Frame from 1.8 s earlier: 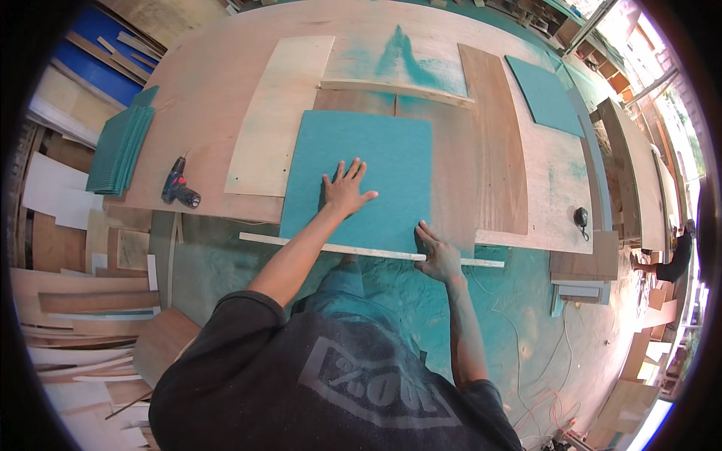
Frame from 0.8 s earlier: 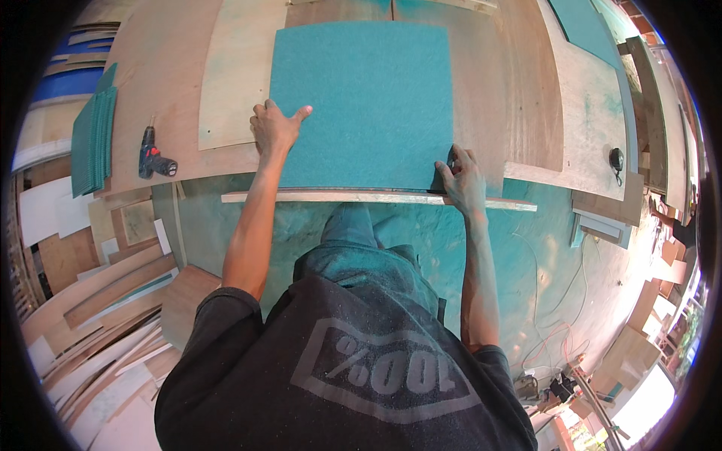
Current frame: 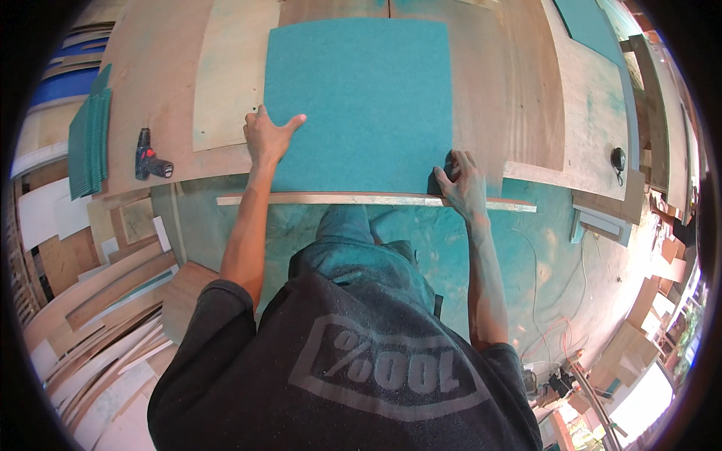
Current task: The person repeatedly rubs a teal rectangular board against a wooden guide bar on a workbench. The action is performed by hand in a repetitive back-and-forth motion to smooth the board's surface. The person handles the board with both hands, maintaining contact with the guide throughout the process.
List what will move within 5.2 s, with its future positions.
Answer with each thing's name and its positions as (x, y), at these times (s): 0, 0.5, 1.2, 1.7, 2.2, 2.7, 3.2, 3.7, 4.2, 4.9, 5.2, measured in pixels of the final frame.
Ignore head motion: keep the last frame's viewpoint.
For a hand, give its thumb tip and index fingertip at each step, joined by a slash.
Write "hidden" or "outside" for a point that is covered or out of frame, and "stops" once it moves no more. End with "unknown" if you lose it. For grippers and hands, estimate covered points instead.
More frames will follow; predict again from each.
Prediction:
teal rectangular board: (360, 103) (359, 100) (360, 54) outside outside outside outside (358, 91) (358, 102) (364, 102) (364, 103)
wooden sled with guide bars: (370, 200) (374, 197) (376, 138) (382, 56) (382, 2) outside (381, 48) (377, 188) (375, 200) stops
left hand: (304, 118)/(260, 110) (367, 124)/(363, 78) (363, 77)/(360, 38) (361, 17)/outside outside outside (367, 10)/outside (368, 112)/(359, 79) (351, 110)/(324, 77) (321, 108)/(272, 94) (322, 110)/(273, 96)
right hand: (437, 169)/(450, 158) (419, 207)/(440, 151) (424, 154)/(430, 105) (420, 78)/(425, 36) (421, 26)/outside (415, 4)/outside (424, 73)/(431, 37) (425, 193)/(432, 151) (432, 169)/(454, 151) (438, 164)/(457, 147) (440, 165)/(458, 148)

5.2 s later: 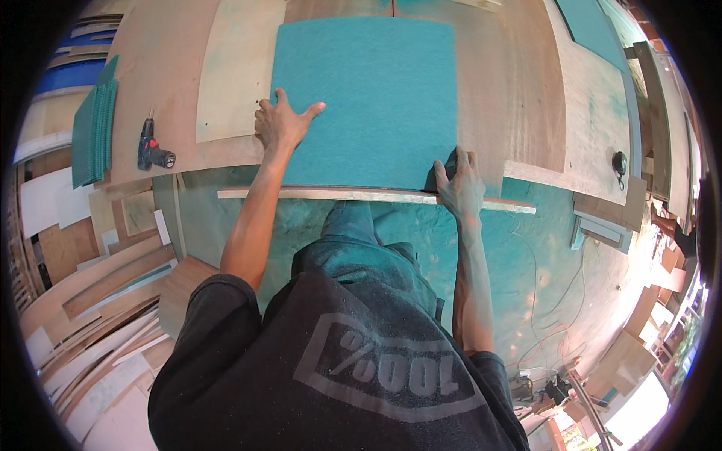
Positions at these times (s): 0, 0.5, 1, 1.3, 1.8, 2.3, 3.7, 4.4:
teal rectangular board: (365, 100) (365, 101) (364, 100) (364, 97) (365, 75) (366, 80) (367, 46) (369, 13)
wooden sled with guide bars: (372, 196) (372, 196) (376, 195) (376, 193) (383, 166) (370, 163) (388, 118) (388, 71)
left hand: (324, 106)/(276, 91) (319, 114)/(274, 97) (357, 119)/(359, 72) (356, 120)/(362, 72) (354, 101)/(359, 53) (345, 16)/outside (359, 16)/outside (364, 19)/outside
right hand: (439, 164)/(458, 147) (436, 168)/(454, 157) (419, 209)/(438, 145) (433, 207)/(431, 147) (435, 183)/(431, 125) (437, 183)/(434, 122) (430, 140)/(433, 88) (429, 92)/(433, 47)

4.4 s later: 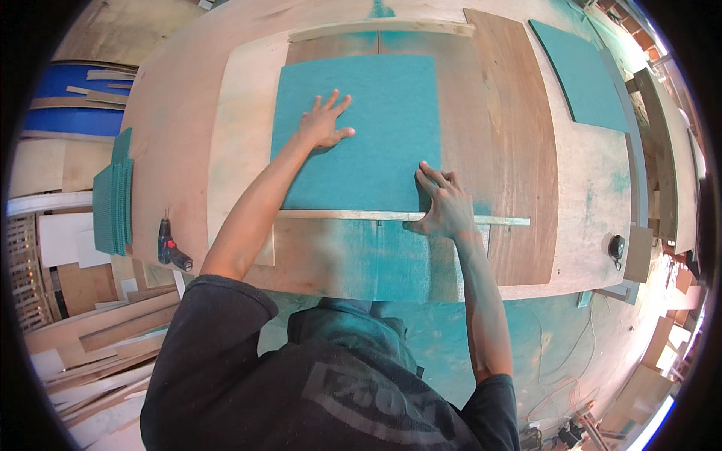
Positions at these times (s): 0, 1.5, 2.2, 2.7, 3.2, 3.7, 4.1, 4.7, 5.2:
teal rectangular board: (358, 130) (356, 73) (355, 223) (353, 241) (357, 241) (360, 243) (358, 243) (358, 242) (359, 184)
wooden sled with guide bars: (372, 215) (373, 139) (363, 316) (362, 334) (362, 334) (362, 334) (362, 334) (366, 332) (367, 276)
left hand: (355, 131)/(349, 96) (359, 79)/(347, 56) (355, 232)/(343, 195) (325, 235)/(293, 212) (316, 235)/(272, 223) (316, 241)/(272, 226) (313, 244)/(271, 230) (359, 263)/(351, 213) (359, 204)/(350, 152)
right hand: (416, 222)/(421, 169) (417, 155)/(426, 109) (417, 315)/(421, 273) (418, 300)/(441, 276) (427, 292)/(445, 275) (429, 296)/(442, 284) (428, 296)/(442, 284) (411, 327)/(412, 296) (411, 280)/(421, 241)

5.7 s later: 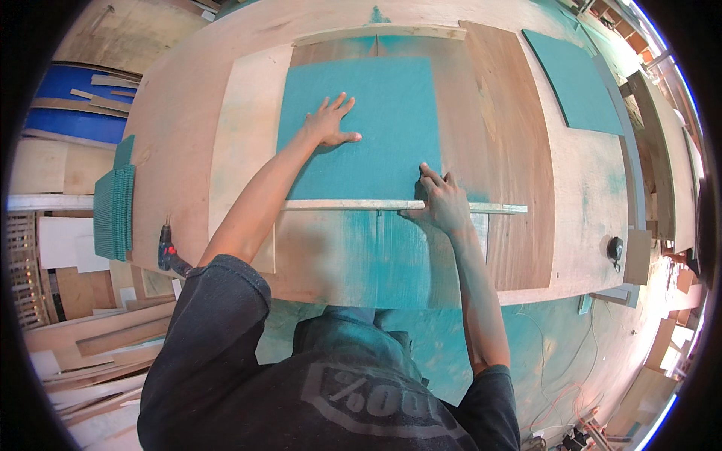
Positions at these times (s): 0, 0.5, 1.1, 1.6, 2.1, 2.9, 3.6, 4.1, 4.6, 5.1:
teal rectangular board: (359, 125) (361, 69) (358, 71) (357, 172) (359, 232) (360, 243) (360, 243) (362, 246) (363, 244) (363, 240)
wooden sled with guide bars: (372, 205) (376, 128) (372, 131) (368, 264) (365, 322) (360, 334) stops
left hand: (358, 141)/(351, 99) (360, 81)/(352, 52) (362, 86)/(347, 61) (361, 193)/(348, 154) unknown
right hand: (408, 214)/(426, 179) (406, 138)/(420, 112) (409, 143)/(422, 112) (415, 266)/(428, 231) (414, 322)/(426, 293) (423, 295)/(444, 285) (427, 297)/(449, 284) (427, 299)/(449, 293) (422, 299)/(449, 291) (421, 330)/(413, 288)

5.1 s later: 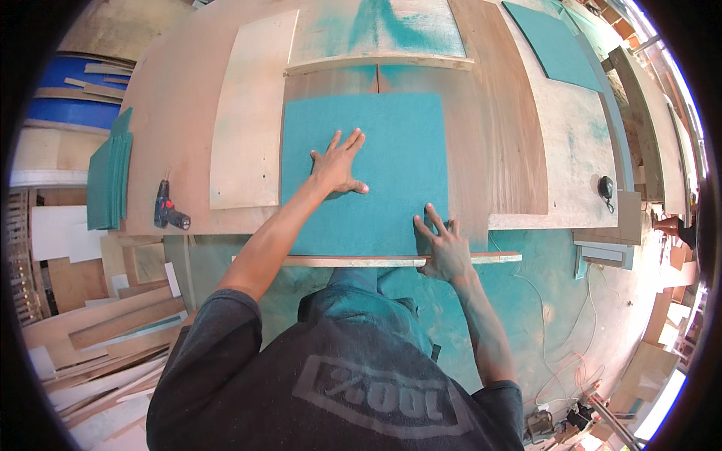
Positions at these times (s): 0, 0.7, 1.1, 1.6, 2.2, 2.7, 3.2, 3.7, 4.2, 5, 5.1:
teal rectangular board: (365, 171) (363, 96) (362, 57) (361, 28) (360, 45) (363, 127) (367, 174) stops
wooden sled with guide bars: (372, 262) (376, 167) (374, 111) (375, 69) (374, 94) (376, 207) (373, 261) stops
left hand: (363, 194)/(361, 135) (354, 115)/(354, 68) (352, 71)/(353, 34) (355, 39)/(352, 11) (357, 59)/(351, 30) (364, 144)/(357, 99) (369, 199)/(358, 145) (320, 176)/(282, 164) (322, 174)/(283, 163) (320, 180)/(288, 164) (327, 179)/(302, 151)
right hand: (428, 265)/(417, 218) (420, 179)/(410, 129) (417, 123)/(405, 81) (415, 78)/(402, 45) (418, 105)/(412, 72) (432, 212)/(423, 169) (433, 267)/(426, 225) (431, 223)/(451, 208) (436, 219)/(454, 203) (432, 222)/(451, 210) (424, 232)/(449, 205)

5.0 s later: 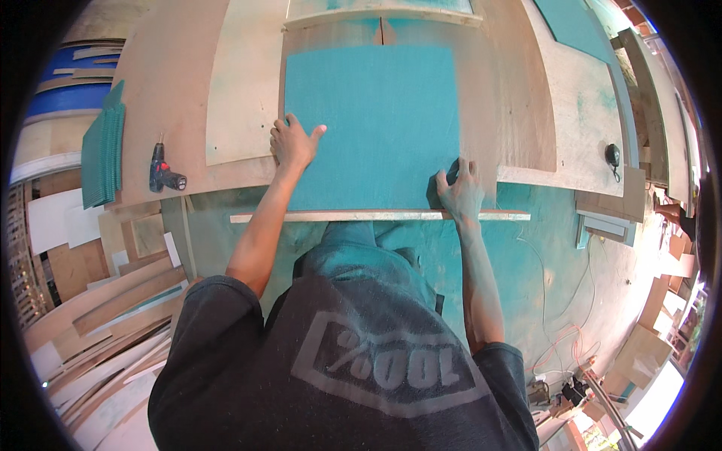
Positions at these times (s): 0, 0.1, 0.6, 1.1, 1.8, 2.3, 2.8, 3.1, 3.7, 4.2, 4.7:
teal rectangular board: (372, 125) (373, 124) (371, 109) (370, 39) outside outside (372, 54) (373, 110) (375, 125) stops
wooden sled with guide bars: (376, 215) (376, 215) (376, 199) (379, 105) (380, 21) (377, 21) (379, 128) (377, 199) (376, 215) stops
left hand: (323, 129)/(288, 114) (330, 128)/(304, 101) (352, 131)/(349, 89) (351, 54)/(349, 22) outside outside (359, 72)/(352, 41) (360, 131)/(352, 92) (325, 133)/(291, 119) stops
right hand: (439, 173)/(459, 162) (432, 183)/(457, 156) (431, 207)/(420, 157) (437, 114)/(417, 70) (427, 31)/outside (422, 34)/(413, 6) (439, 137)/(429, 98) (439, 204)/(431, 163) (439, 177)/(461, 164) (443, 176)/(464, 162) (447, 177)/(467, 167)

